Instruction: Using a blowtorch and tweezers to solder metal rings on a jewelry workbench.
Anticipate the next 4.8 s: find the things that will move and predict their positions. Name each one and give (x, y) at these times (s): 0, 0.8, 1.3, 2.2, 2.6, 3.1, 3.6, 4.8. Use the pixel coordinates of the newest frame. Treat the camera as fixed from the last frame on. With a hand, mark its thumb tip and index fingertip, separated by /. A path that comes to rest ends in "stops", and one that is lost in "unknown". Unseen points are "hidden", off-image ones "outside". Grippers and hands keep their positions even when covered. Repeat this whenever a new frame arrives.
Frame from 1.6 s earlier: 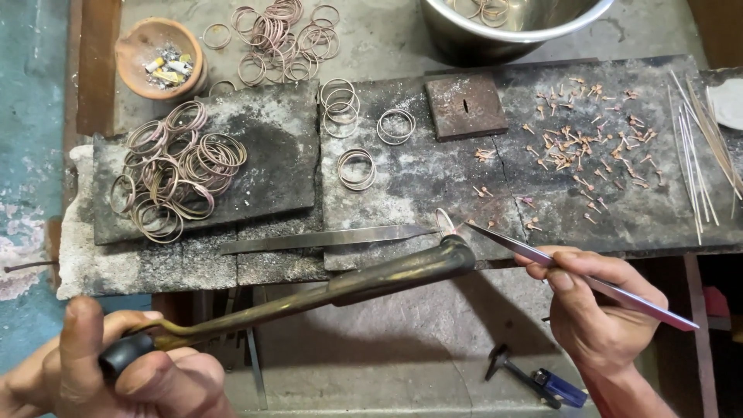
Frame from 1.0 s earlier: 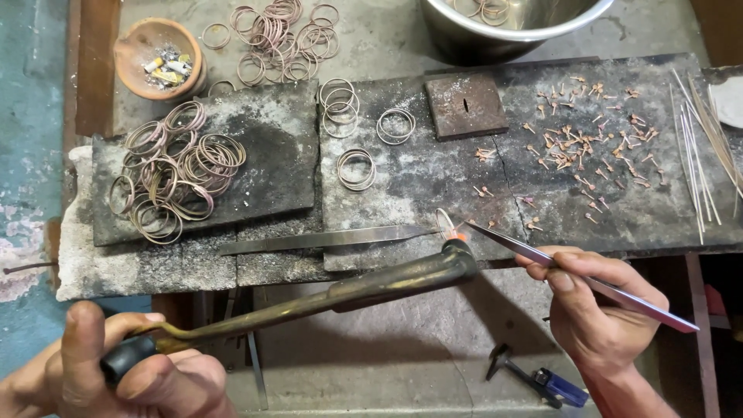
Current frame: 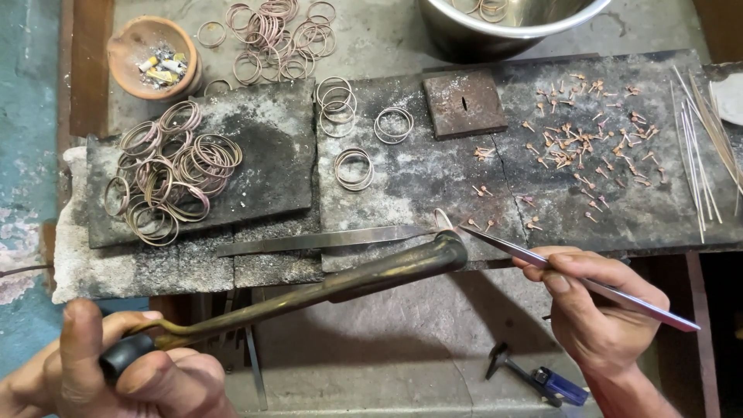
brass blowtorch: (297, 298) (262, 234) (317, 249) (272, 246) (272, 247) (270, 255) (288, 278) (303, 326)
steel tweezers: (579, 278) (656, 306) (559, 309) (584, 320) (583, 278) (581, 303) (578, 292) (554, 302)
small copper pin: (472, 223) (472, 223) (472, 223) hidden hidden (470, 216) (463, 231) (459, 243)
left hand: (148, 353)/(67, 297) (141, 313)/(75, 273) (208, 298)/(183, 254) (145, 328)/(109, 274) (138, 330)/(102, 276) (132, 341)/(98, 280) (132, 346)/(97, 281) (132, 388)/(150, 350)
right hand: (550, 281)/(560, 264) (632, 279)/(634, 281) (530, 298)/(537, 285) (538, 299)/(539, 287) (537, 270)/(537, 249) (551, 283)/(547, 272) (555, 282)/(555, 264) (539, 301)/(546, 289)

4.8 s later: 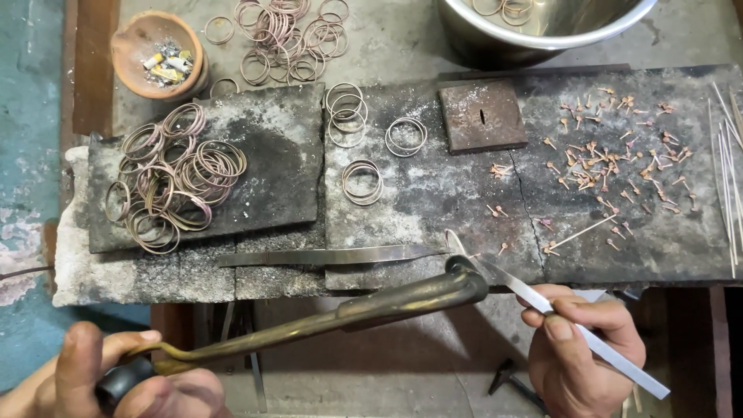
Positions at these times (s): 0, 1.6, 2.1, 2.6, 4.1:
left hand: (136, 383)/(155, 346) (162, 391)/(134, 346) (168, 354)/(134, 346) (159, 384)/(99, 327) (167, 398)/(79, 334)

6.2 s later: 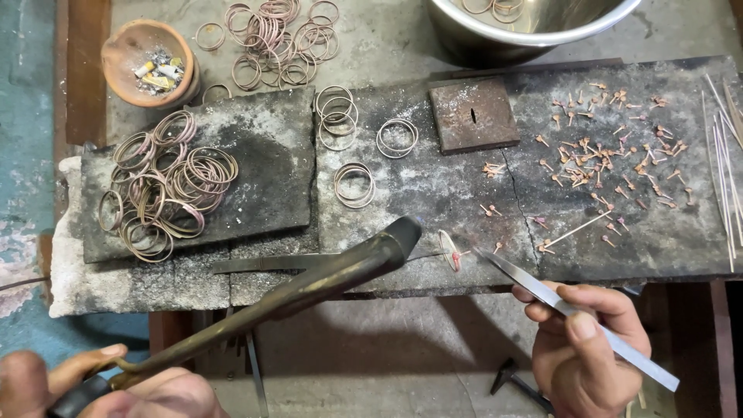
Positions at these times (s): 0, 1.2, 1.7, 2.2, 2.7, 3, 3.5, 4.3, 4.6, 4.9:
brass blowtorch: (255, 313) (460, 163) (452, 157) (455, 155) (448, 166) (429, 140) (213, 208) (301, 321) (246, 285) (232, 272)
steel tweezers: (577, 317) (589, 358) (515, 364) (572, 303) (580, 300) (556, 358) (545, 388) (535, 376) (668, 343) (656, 330)
multi-band metal ring: (449, 250) (484, 248) (446, 254) stops
left hand: (54, 367)/(120, 376) (349, 271)/(342, 251) (350, 270)/(339, 251) (350, 269)/(342, 251) (357, 270)/(346, 252) (353, 278)/(313, 248) (154, 365)/(106, 341) (186, 383)/(146, 350) (99, 349)/(132, 341) (88, 342)/(146, 339)
right hand: (573, 323)/(573, 296) (553, 317)/(565, 312) (518, 357)/(527, 353) (538, 285)/(532, 278) (555, 285)/(545, 279) (526, 349)/(533, 328) (525, 380)/(535, 362) (535, 385)/(550, 369) (654, 326)/(648, 309) (645, 309)/(638, 297)

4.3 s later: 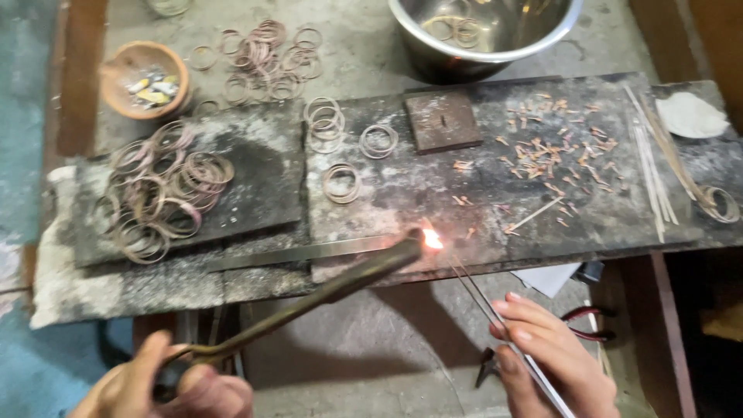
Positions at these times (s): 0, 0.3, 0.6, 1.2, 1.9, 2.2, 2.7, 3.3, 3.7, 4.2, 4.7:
brass blowtorch: (296, 310) (234, 293) (219, 283) (310, 296) (309, 310) (307, 310) (308, 308) (310, 304) (266, 272) (249, 248) (244, 253)
steel tweezers: (511, 337) (619, 306) (610, 297) (563, 289) (556, 288) (555, 288) (554, 289) (555, 289) (580, 287) (616, 304) (546, 323)
thin solder wire: (535, 212) (535, 212) (535, 212) hidden hidden hidden hidden hidden (512, 196) (531, 219) (531, 220)
left hand: (187, 370)/(145, 342) (83, 361)/(117, 352) (70, 357)/(130, 353) (152, 365)/(117, 306) (177, 384)/(155, 377) (172, 377)/(154, 378) (175, 389)/(158, 373) (177, 389)/(162, 365) (138, 370)/(64, 328) (134, 343)/(89, 312) (130, 354)/(79, 315)
right hand: (511, 345)/(522, 328) (607, 292)/(602, 280) (599, 279)/(593, 270) (534, 289)/(546, 275) (533, 292)/(544, 276) (531, 293)/(542, 277) (529, 293)/(540, 278) (525, 293)/(536, 278) (559, 286)/(568, 267) (601, 293)/(597, 281) (524, 307)/(533, 293)

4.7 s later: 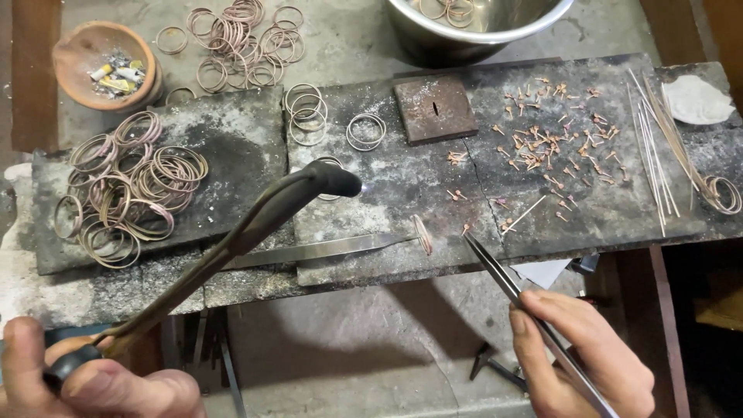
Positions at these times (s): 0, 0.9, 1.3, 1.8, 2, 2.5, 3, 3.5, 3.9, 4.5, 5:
brass blowtorch: (215, 258) (261, 290) (281, 289) (290, 301) (290, 305) (291, 307) (292, 312) (284, 314) (280, 316) stops
steel tweezers: (540, 325) (562, 300) (559, 288) (548, 297) (547, 296) (539, 294) (543, 289) stops
small copper pin: (466, 230) (458, 227) (451, 233) (444, 237) (442, 239) (438, 238) stops
left hand: (81, 379)/(22, 336) (96, 386)/(43, 322) (101, 370)/(61, 304) (105, 380)/(66, 316) (106, 389)/(61, 326) (109, 391)/(65, 327) (120, 389)/(71, 334) (121, 391)/(86, 338) (142, 374)/(111, 382) (117, 397)/(55, 356) (122, 399)/(111, 364)
right hand: (517, 308)/(526, 294) (543, 295)/(544, 260) (533, 284)/(540, 267) (523, 292)/(532, 277) (522, 291)/(532, 276) (516, 291)/(525, 276) stops

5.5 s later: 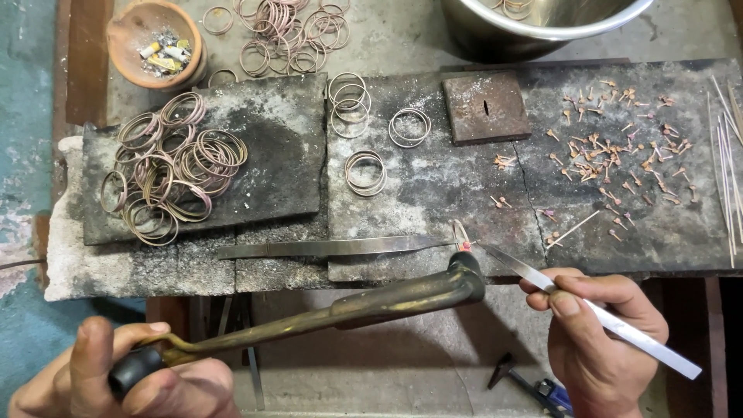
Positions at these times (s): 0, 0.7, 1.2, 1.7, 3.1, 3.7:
brass blowtorch: (311, 319) (315, 319) (316, 319) (315, 318) (282, 294) (239, 268)
steel tweezers: (592, 309) (591, 310) (591, 310) (591, 309) (597, 312) (629, 295)
left hand: (163, 380)/(153, 356) (165, 374)/(122, 330) (184, 361)/(161, 365) (161, 367)/(138, 336) (135, 385)/(73, 319) (94, 370)/(58, 315)
right hand: (558, 305)/(568, 288) (558, 305)/(569, 290) (559, 305)/(568, 289) (559, 306)/(569, 290) (574, 302)/(568, 276) (573, 266)/(567, 246)

